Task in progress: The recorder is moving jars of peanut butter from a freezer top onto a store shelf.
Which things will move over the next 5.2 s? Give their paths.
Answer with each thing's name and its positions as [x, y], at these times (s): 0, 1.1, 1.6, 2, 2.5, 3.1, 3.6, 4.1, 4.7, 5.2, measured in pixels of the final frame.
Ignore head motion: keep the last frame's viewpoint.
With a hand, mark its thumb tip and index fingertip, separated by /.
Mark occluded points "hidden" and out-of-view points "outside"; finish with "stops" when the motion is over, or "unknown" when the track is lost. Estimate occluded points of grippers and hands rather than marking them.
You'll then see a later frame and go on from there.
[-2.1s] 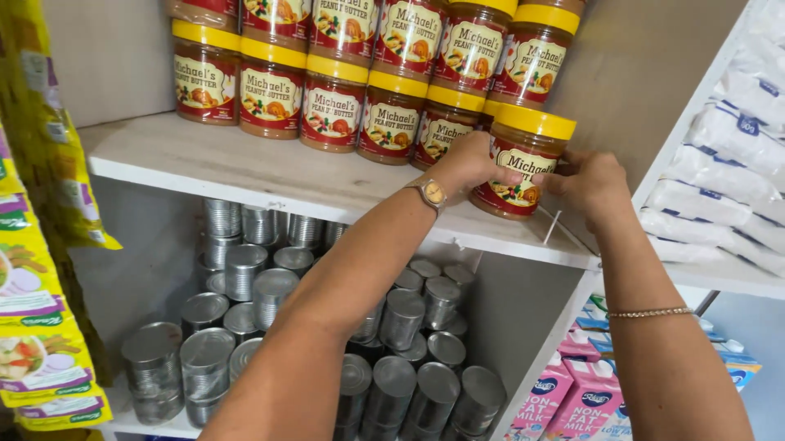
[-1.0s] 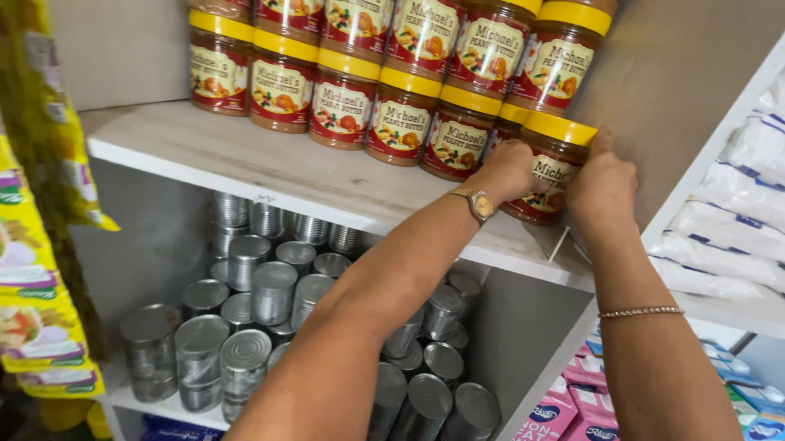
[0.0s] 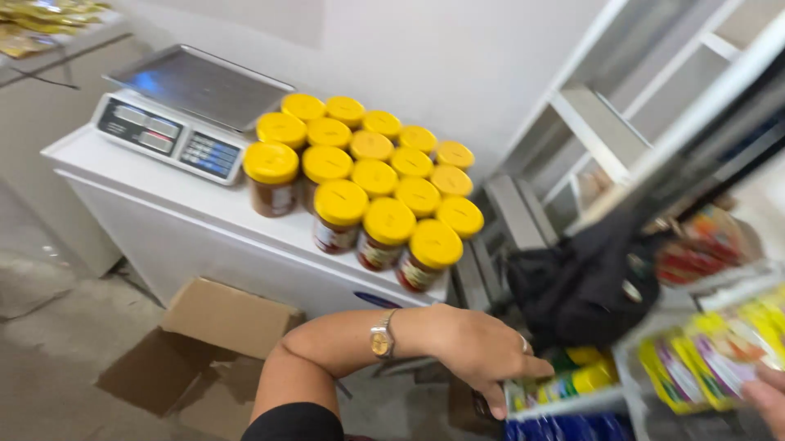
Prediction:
yellow-lidded peanut butter jar: [271, 179] [244, 178] [238, 182] [295, 146] [544, 250] hidden hidden hidden hidden hidden
left hand: [495, 413]/[548, 367] [260, 214]/[215, 174] [261, 207]/[219, 173] [300, 184]/[299, 122] [510, 269]/[587, 230] unknown
right hand: [716, 386]/[730, 345] [279, 165]/[286, 177] [277, 179]/[269, 178] [327, 204]/[335, 149] [532, 315]/[595, 282] unknown

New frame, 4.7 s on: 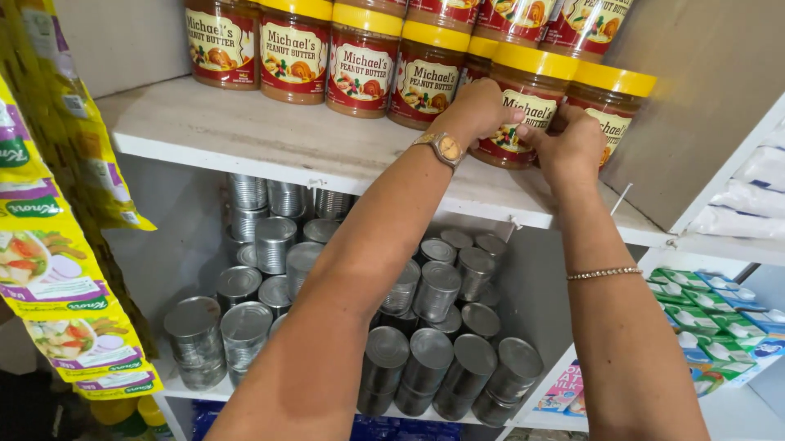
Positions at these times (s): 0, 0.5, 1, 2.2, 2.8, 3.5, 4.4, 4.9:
yellow-lidded peanut butter jar: hidden hidden hidden outside hidden outside [454, 112] [448, 96]
left hand: [524, 119]/[495, 111] [467, 160]/[442, 78] outside unknown

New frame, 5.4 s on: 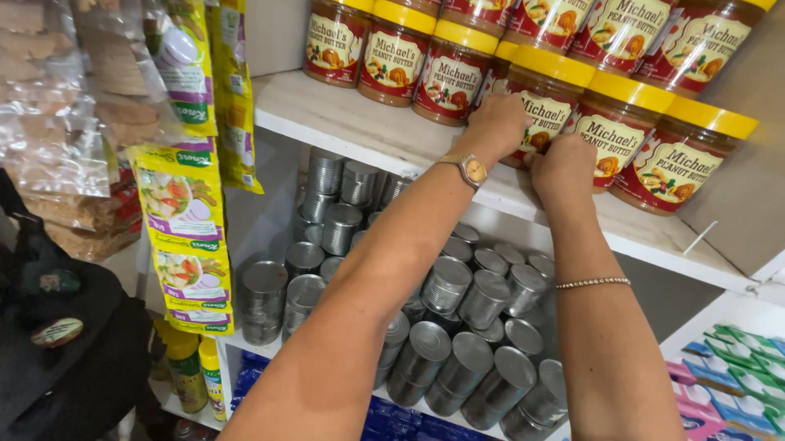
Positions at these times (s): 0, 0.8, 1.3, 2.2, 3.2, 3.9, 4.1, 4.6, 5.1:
yellow-lidded peanut butter jar: outside outside outside outside outside [414, 318] [502, 174] [468, 98] [461, 80]
left hand: [531, 119]/[518, 116] outside/[353, 411] outside outside outside outside/[300, 270] [495, 251]/[400, 116] [468, 120]/[431, 65] [462, 99]/[434, 71]

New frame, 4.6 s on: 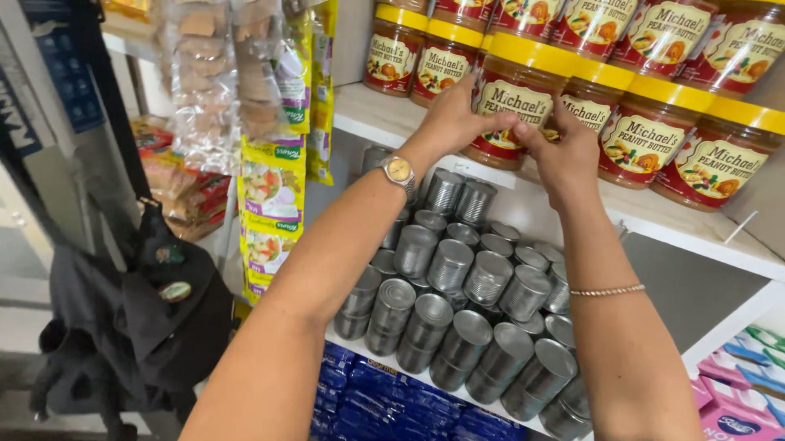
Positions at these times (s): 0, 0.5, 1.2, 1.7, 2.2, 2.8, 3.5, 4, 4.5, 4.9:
yellow-lidded peanut butter jar: [515, 102] [509, 89] [505, 86] hidden hidden hidden hidden hidden [513, 87] [513, 87]
yellow-lidded peanut butter jar: outside outside outside outside outside outside outside outside [465, 244] [466, 91]
left hand: [515, 120]/[482, 75] [508, 105]/[482, 81] [484, 110]/[467, 65] [360, 308]/[373, 273] outside outside outside outside [444, 305]/[390, 220] [455, 110]/[420, 68]
right hand: [521, 124]/[550, 90] [499, 107]/[528, 117] [506, 117]/[524, 112] unknown

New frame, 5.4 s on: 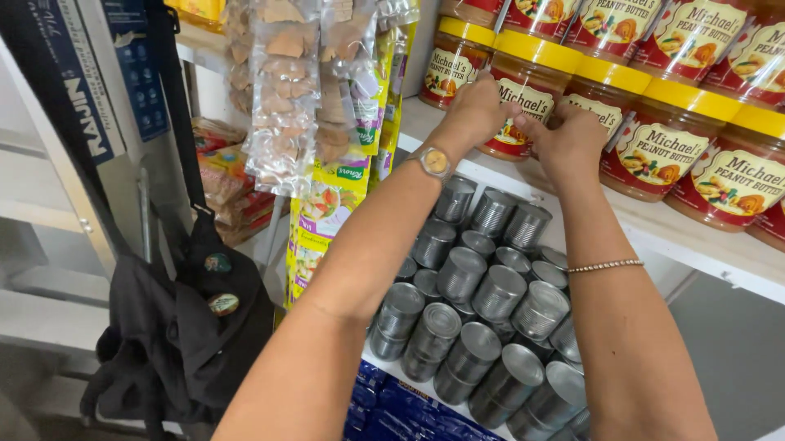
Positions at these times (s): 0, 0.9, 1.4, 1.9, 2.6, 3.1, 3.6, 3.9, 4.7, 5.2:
yellow-lidded peanut butter jar: [521, 98] [508, 86] [516, 84] stops
yellow-lidded peanut butter jar: outside outside outside outside outside outside outside outside outside [611, 138]
left hand: [519, 108]/[488, 88] [505, 102]/[483, 80] [478, 364]/[492, 342] outside outside outside outside outside outside/[328, 365] [563, 163]/[516, 98]
right hand: [514, 119]/[547, 107] [510, 129]/[517, 126] [470, 374]/[472, 364] unknown

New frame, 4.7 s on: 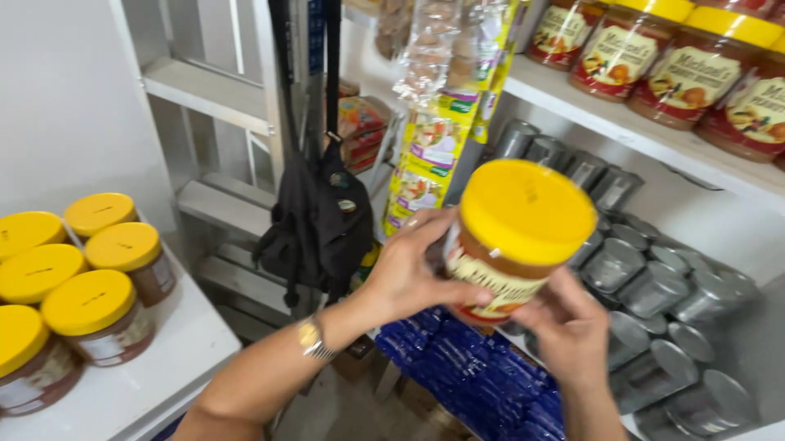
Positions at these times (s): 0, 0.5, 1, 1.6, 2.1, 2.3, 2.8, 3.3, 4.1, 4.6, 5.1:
yellow-lidded peanut butter jar: [623, 49] [623, 49] [623, 49] [623, 49] [622, 15] [625, 17] [628, 23] [644, 29] hidden hidden hidden
yellow-lidded peanut butter jar: [512, 243] [699, 65] [607, 24] [565, 3] [566, 5] [571, 10] [571, 7] [585, 16] hidden hidden hidden
yellow-lidded peanut butter jar: [101, 317] [101, 317] [101, 317] [101, 317] [101, 317] [101, 317] [101, 317] [101, 317] [101, 317] [101, 317] [127, 314]
left hand: [483, 296]/[461, 208] [659, 94]/[629, 44] [585, 39]/[560, 10] [551, 48]/[535, 11] [551, 35]/[547, 12] [550, 34]/[545, 12] [556, 42]/[547, 12] [535, 195]/[557, 161] [285, 384]/[265, 361] [134, 356]/[89, 343] [125, 363]/[81, 345]
right hand: [513, 308]/[533, 253] [682, 126]/[724, 68] [595, 67]/[618, 31] [567, 55]/[580, 36] [597, 73]/[611, 45] [597, 75]/[611, 45] [606, 73]/[612, 49] [589, 143]/[589, 118] [298, 327]/[285, 311] [171, 271]/[160, 279] [180, 275]/[165, 286]

